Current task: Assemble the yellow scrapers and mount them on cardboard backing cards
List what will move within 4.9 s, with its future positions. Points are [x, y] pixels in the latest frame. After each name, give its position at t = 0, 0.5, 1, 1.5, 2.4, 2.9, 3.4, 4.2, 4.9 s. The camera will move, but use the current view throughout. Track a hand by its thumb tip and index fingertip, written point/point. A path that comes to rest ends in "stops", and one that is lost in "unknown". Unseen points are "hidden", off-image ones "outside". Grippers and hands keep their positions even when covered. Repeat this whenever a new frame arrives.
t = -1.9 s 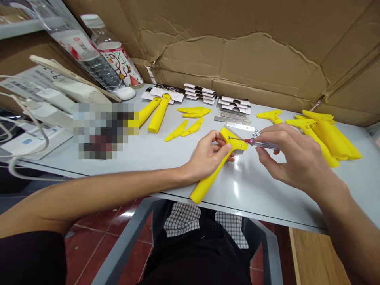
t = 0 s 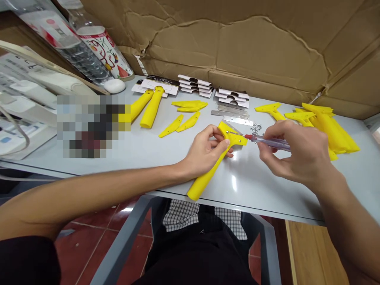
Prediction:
right hand: [260, 141]/[262, 142] [259, 144]/[261, 142] [257, 143]/[259, 137] [262, 144]/[259, 140] [261, 142]/[262, 134] [258, 138]/[269, 144] [253, 141]/[262, 141] [262, 138]/[263, 142] [266, 136]/[259, 132]

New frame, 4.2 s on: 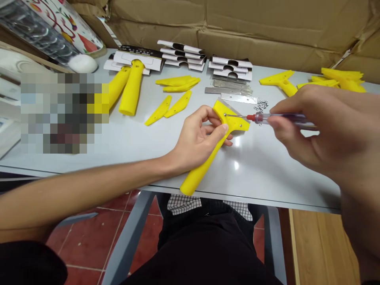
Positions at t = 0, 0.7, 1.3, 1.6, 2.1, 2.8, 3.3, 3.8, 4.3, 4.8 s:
right hand: [271, 117]/[273, 123] [277, 114]/[267, 109] [268, 122]/[263, 121] [270, 120]/[263, 126] [265, 125]/[267, 118] [273, 123]/[267, 117] [264, 123]/[272, 119] [264, 123]/[278, 119] [261, 124]/[275, 121] [261, 126]/[274, 120]

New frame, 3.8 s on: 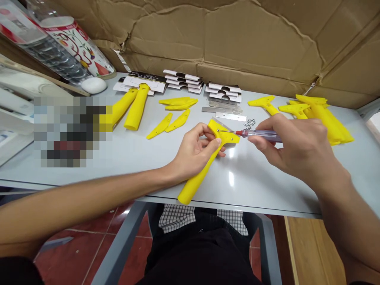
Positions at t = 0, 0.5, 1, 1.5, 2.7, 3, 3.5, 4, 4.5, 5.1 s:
right hand: [248, 139]/[259, 135] [246, 140]/[258, 137] [246, 141]/[257, 136] [249, 138]/[257, 132] [253, 136]/[251, 140] [249, 138]/[254, 141] [247, 140]/[255, 137] [250, 138]/[256, 133] [249, 139]/[254, 132] [249, 138]/[254, 136]

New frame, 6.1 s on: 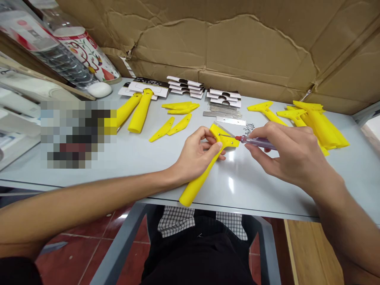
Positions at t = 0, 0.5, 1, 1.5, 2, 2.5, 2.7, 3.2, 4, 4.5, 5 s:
yellow scraper: [210, 162] [209, 162] [209, 162] [209, 162] [209, 161] [209, 159] [206, 151] [212, 148] [218, 155] [217, 154] [225, 144]
clear-handled screwdriver: [249, 140] [247, 141] [250, 141] [251, 143] [252, 139] [267, 126] [272, 134] [269, 138] hidden hidden hidden
left hand: [224, 143]/[215, 142] [224, 144]/[215, 142] [225, 145]/[216, 143] [226, 146]/[215, 144] [226, 146]/[215, 142] [223, 142]/[215, 141] [217, 134]/[213, 131] [220, 131]/[214, 128] [227, 138]/[221, 130] [227, 141]/[223, 134] [229, 129]/[222, 122]
right hand: [251, 143]/[251, 141] [252, 144]/[247, 149] [246, 144]/[250, 142] [250, 143]/[253, 146] [249, 139]/[249, 137] [265, 127]/[263, 132] [270, 133]/[269, 135] [261, 134]/[265, 137] [262, 127]/[258, 128] [248, 135]/[243, 138] [232, 139]/[233, 146]

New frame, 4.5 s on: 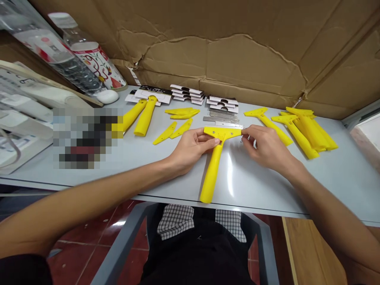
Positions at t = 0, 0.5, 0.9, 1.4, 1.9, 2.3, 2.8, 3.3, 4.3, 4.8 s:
yellow scraper: [216, 156] [223, 147] [234, 137] [235, 139] [234, 139] [239, 133] [258, 113] [258, 114] [250, 123] [243, 129]
black and white backing card: [223, 101] [223, 101] [223, 101] [224, 97] [228, 84] [206, 113] [220, 144] [228, 142] [226, 149] [226, 156]
left hand: [225, 143]/[221, 137] [227, 133]/[220, 126] [226, 85]/[216, 96] [216, 106]/[214, 96] [222, 95]/[214, 90] [203, 125]/[202, 118] [211, 154]/[218, 142] [218, 152]/[222, 142] [225, 152]/[221, 141] [227, 158]/[223, 149]
right hand: [245, 138]/[240, 141] [229, 142]/[231, 148] [225, 149]/[232, 154] [226, 149]/[234, 154] [226, 149]/[235, 154] [230, 141]/[238, 148] [249, 118]/[250, 128] [244, 120]/[246, 124] [234, 130]/[240, 126] [225, 140]/[232, 133]

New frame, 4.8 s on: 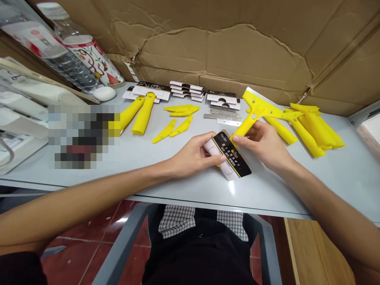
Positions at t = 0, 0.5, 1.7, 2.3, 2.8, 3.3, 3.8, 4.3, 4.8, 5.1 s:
yellow scraper: [246, 126] [243, 128] [233, 133] [230, 137] [211, 147] [216, 152] [222, 160] [222, 152] [222, 157] [222, 159]
black and white backing card: [229, 155] [227, 155] [225, 145] [227, 150] [217, 134] [220, 137] [221, 138] [217, 127] [217, 132] [217, 136]
left hand: [229, 157]/[225, 148] [229, 158]/[224, 149] [225, 147]/[216, 139] [227, 153]/[220, 140] [221, 135]/[212, 129] [224, 138]/[214, 111] [224, 139]/[213, 130] [218, 128]/[206, 117] [212, 130]/[214, 121] [212, 133]/[213, 126]
right hand: [227, 138]/[234, 130] [260, 110]/[265, 114] [248, 117]/[247, 119] [248, 120]/[252, 111] [239, 127]/[242, 118] [233, 144]/[238, 119] [236, 135]/[237, 123] [222, 162]/[222, 136] [225, 145]/[224, 135] [224, 150]/[237, 121]

